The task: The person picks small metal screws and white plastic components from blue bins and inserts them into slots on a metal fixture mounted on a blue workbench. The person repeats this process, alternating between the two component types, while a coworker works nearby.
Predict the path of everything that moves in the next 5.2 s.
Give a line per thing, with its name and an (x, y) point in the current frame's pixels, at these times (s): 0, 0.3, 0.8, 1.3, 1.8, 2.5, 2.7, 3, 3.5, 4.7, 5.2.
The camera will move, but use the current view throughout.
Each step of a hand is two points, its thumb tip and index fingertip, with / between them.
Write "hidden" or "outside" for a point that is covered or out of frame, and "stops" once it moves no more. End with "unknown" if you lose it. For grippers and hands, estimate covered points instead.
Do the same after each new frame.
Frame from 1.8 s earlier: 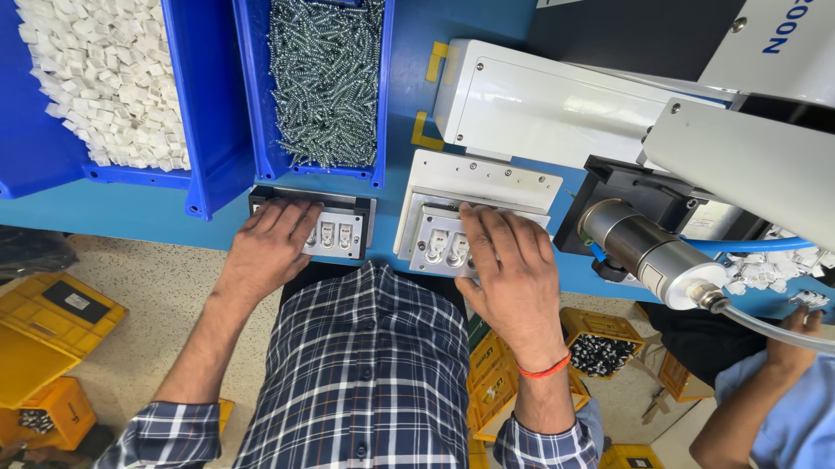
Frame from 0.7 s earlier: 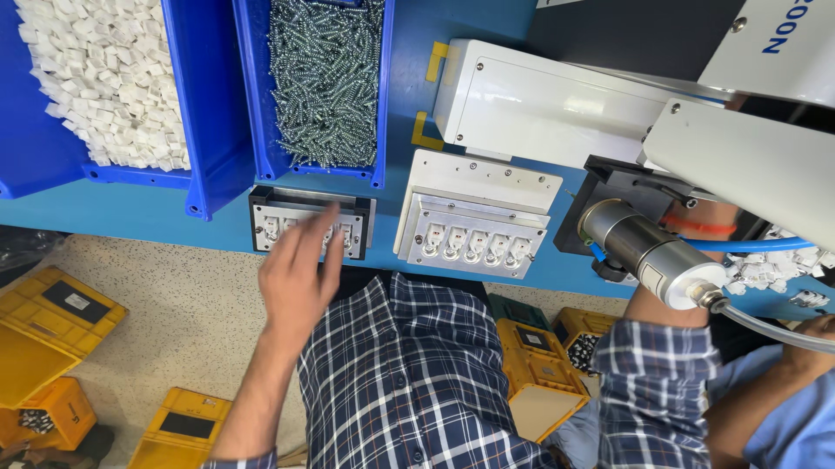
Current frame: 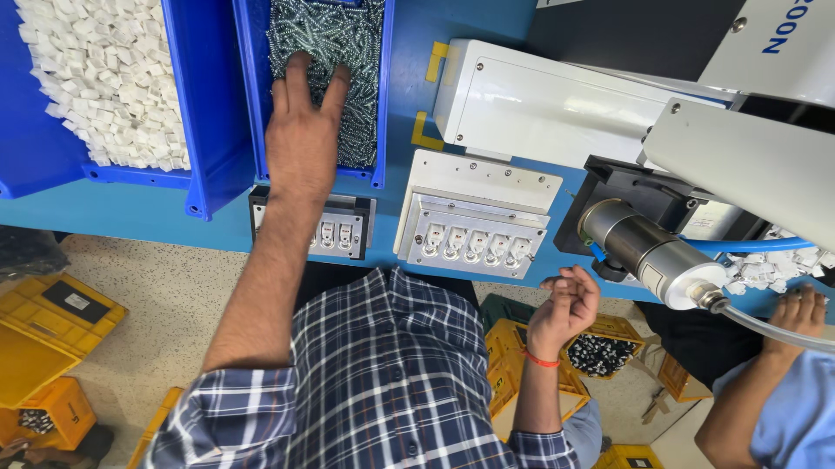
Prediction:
bunch of small metal screws: hidden (317, 77) (301, 108) (300, 143) (287, 260) (270, 312) (268, 312) (260, 271) (248, 269) (266, 281) (249, 269)
left hand: (303, 116)/(337, 70) (315, 107)/(333, 79) (306, 105)/(305, 92) (292, 141)/(310, 113) (288, 266)/(297, 243) (252, 311)/(266, 307) (256, 317)/(266, 312) (267, 282)/(270, 273) (249, 271)/(267, 260) (266, 292)/(271, 276) (254, 278)/(255, 264)
right hand: (563, 281)/(577, 270) (558, 298)/(571, 288) (478, 344)/(487, 333) (383, 341)/(386, 328) (308, 308)/(326, 288) (295, 314)/(299, 303) (291, 316)/(290, 303) (294, 312)/(299, 303) (341, 249)/(346, 242) (281, 306)/(280, 298) (325, 250)/(327, 243)

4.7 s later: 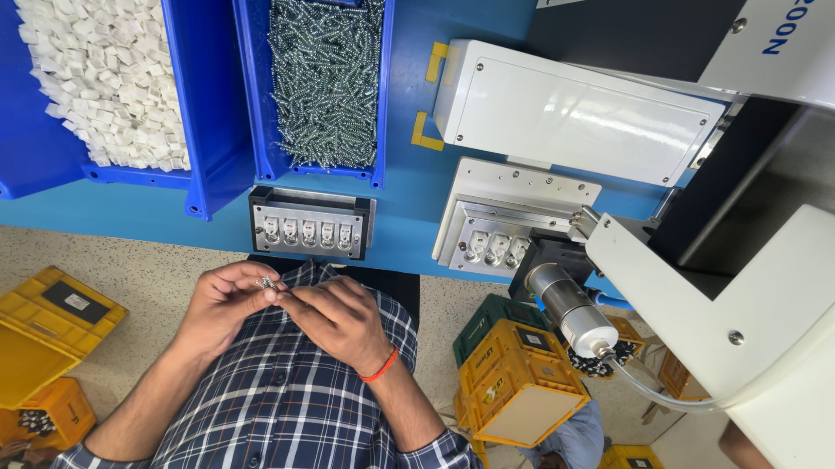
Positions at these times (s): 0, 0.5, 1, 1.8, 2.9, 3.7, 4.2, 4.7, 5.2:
bunch of small metal screws: (269, 283) (252, 270) (260, 276) (270, 274) (237, 255) (262, 274) (231, 262) (224, 268) (234, 274)
left hand: (269, 294)/(274, 277) (257, 279)/(259, 265) (266, 285)/(263, 264) (273, 284)/(267, 260) (243, 262)/(250, 244) (261, 286)/(261, 259) (224, 268)/(223, 249) (224, 275)/(218, 251) (235, 282)/(225, 259)
right hand: (285, 309)/(284, 301) (328, 252)/(330, 245) (328, 252)/(329, 244) (327, 247)/(326, 238) (308, 246)/(310, 239) (266, 286)/(271, 273) (300, 255)/(308, 249) (295, 247)/(292, 235) (238, 286)/(242, 270)

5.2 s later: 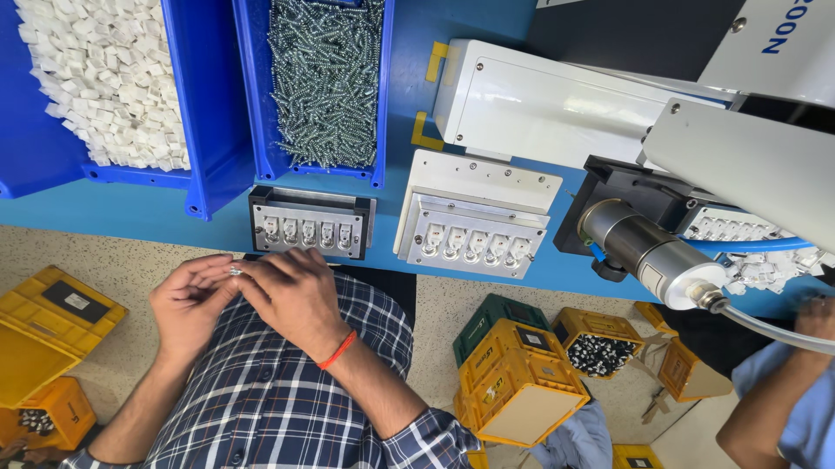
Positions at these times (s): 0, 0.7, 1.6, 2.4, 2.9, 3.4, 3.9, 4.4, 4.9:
bunch of small metal screws: (235, 271) (193, 248) hidden hidden hidden hidden hidden hidden hidden
handful of small white plastic pieces: hidden hidden hidden (96, 84) (79, 118) (147, 185) (197, 235) (236, 274) (240, 268)
left hand: (236, 280)/(226, 256) (198, 254)/(188, 237) (176, 103)/(129, 31) (68, 57)/(101, 45) (44, 93)/(91, 122) (221, 344)/(241, 346) (196, 269)/(215, 281) (229, 266)/(251, 259) (241, 269)/(255, 259)
right hand: (239, 282)/(242, 266) (261, 256)/(267, 247) (289, 290)/(290, 277) (294, 303)/(299, 290) (271, 317)/(280, 297) (227, 357)/(215, 328) (298, 277)/(300, 263) (344, 245)/(344, 234) (342, 238)/(343, 230)

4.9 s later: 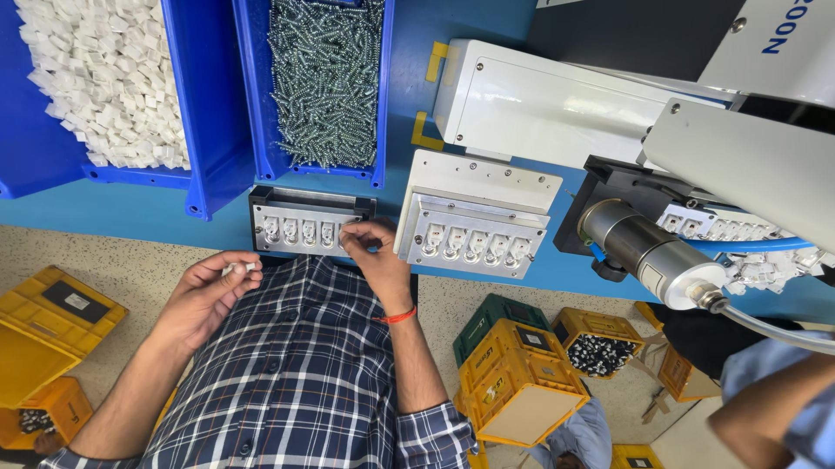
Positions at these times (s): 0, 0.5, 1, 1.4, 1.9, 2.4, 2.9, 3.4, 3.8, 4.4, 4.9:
handful of small white plastic pieces: (240, 268) (256, 271) (258, 267) (272, 260) (246, 267) (245, 271) (242, 272) (255, 263) (236, 270) stops
left hand: (241, 269)/(255, 260) (257, 275)/(266, 262) (267, 276)/(269, 266) (268, 266)/(287, 253) (246, 256)/(265, 250) (240, 259)/(267, 250) (247, 277)/(252, 270) (255, 264)/(272, 257) (240, 261)/(259, 259) (220, 256)/(248, 260) (225, 255)/(263, 252)
right hand: (342, 238)/(343, 230) (344, 239)/(346, 231) (332, 249)/(343, 235) (308, 262)/(308, 251) (325, 237)/(326, 230) (324, 234)/(324, 227) (327, 232)/(321, 225) (290, 264)/(286, 256) (306, 236)/(304, 230) (309, 232)/(306, 227) (254, 287)/(244, 279)

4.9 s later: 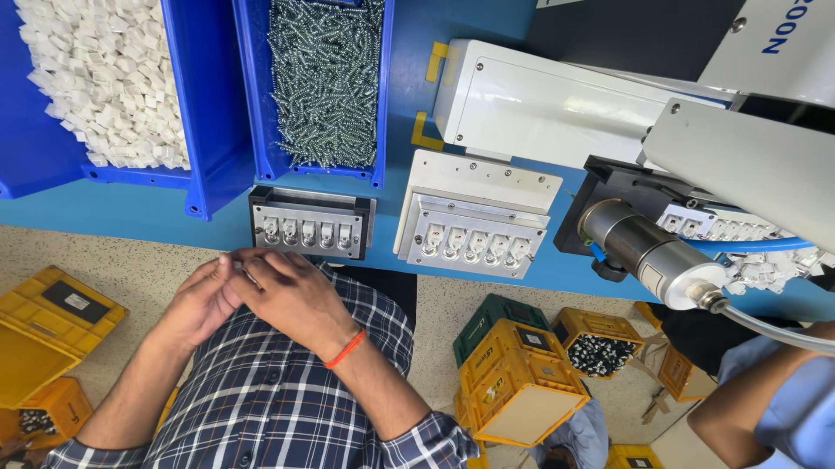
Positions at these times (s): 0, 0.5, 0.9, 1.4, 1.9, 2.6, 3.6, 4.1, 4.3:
handful of small white plastic pieces: (232, 274) (229, 272) (225, 271) (218, 259) (227, 263) hidden hidden hidden hidden
white plastic switch parts: hidden hidden hidden hidden hidden hidden (228, 241) (266, 239) (230, 256)
left hand: (225, 255)/(263, 252) (223, 248)/(244, 254) (222, 253)/(238, 245) (223, 260)/(231, 243) (227, 265)/(236, 255) (91, 197)/(80, 194) (245, 269)/(248, 243) (279, 248)/(276, 228) (214, 249)/(238, 249)
right hand: (254, 287)/(244, 279) (290, 241)/(278, 229) (288, 234)/(286, 226) (288, 227)/(285, 219) (241, 270)/(238, 253) (267, 231)/(262, 223) (320, 259)/(327, 232) (345, 259)/(348, 238) (346, 242)/(343, 223)

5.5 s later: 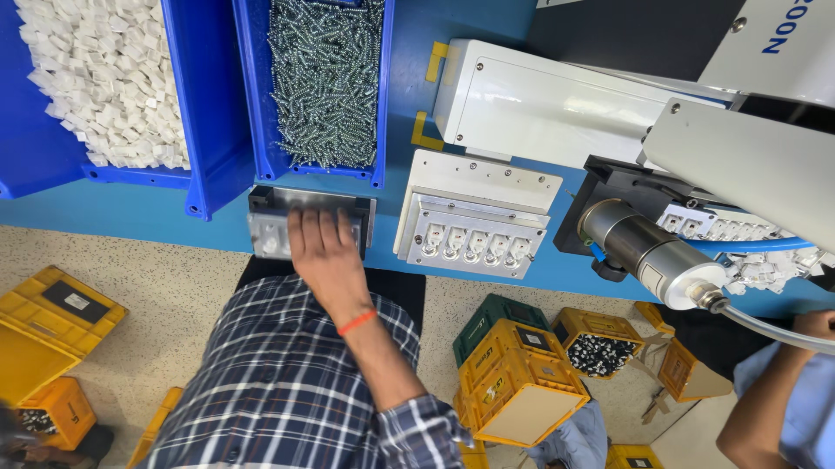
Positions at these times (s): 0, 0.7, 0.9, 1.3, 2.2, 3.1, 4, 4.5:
metal five-slot fixture plate: (475, 244) (480, 245) (485, 245) (485, 245) (321, 287) (312, 235) stops
metal five-slot fixture plate: (715, 227) (715, 227) (715, 227) (724, 227) (484, 274) (479, 246) stops
left hand: (238, 249)/(223, 225) (462, 246)/(484, 206) (464, 245)/(479, 221) (463, 246)/(483, 220) (313, 311)/(307, 261) (306, 256)/(312, 210) (335, 278)/(338, 263) (367, 145)/(366, 103)
right hand: (304, 236)/(296, 205) (633, 282)/(646, 269) (633, 283)/(654, 266) (648, 233)/(665, 217) (475, 291)/(495, 241) (511, 297)/(571, 267) (698, 116)/(777, 97) (537, 291)/(548, 280)

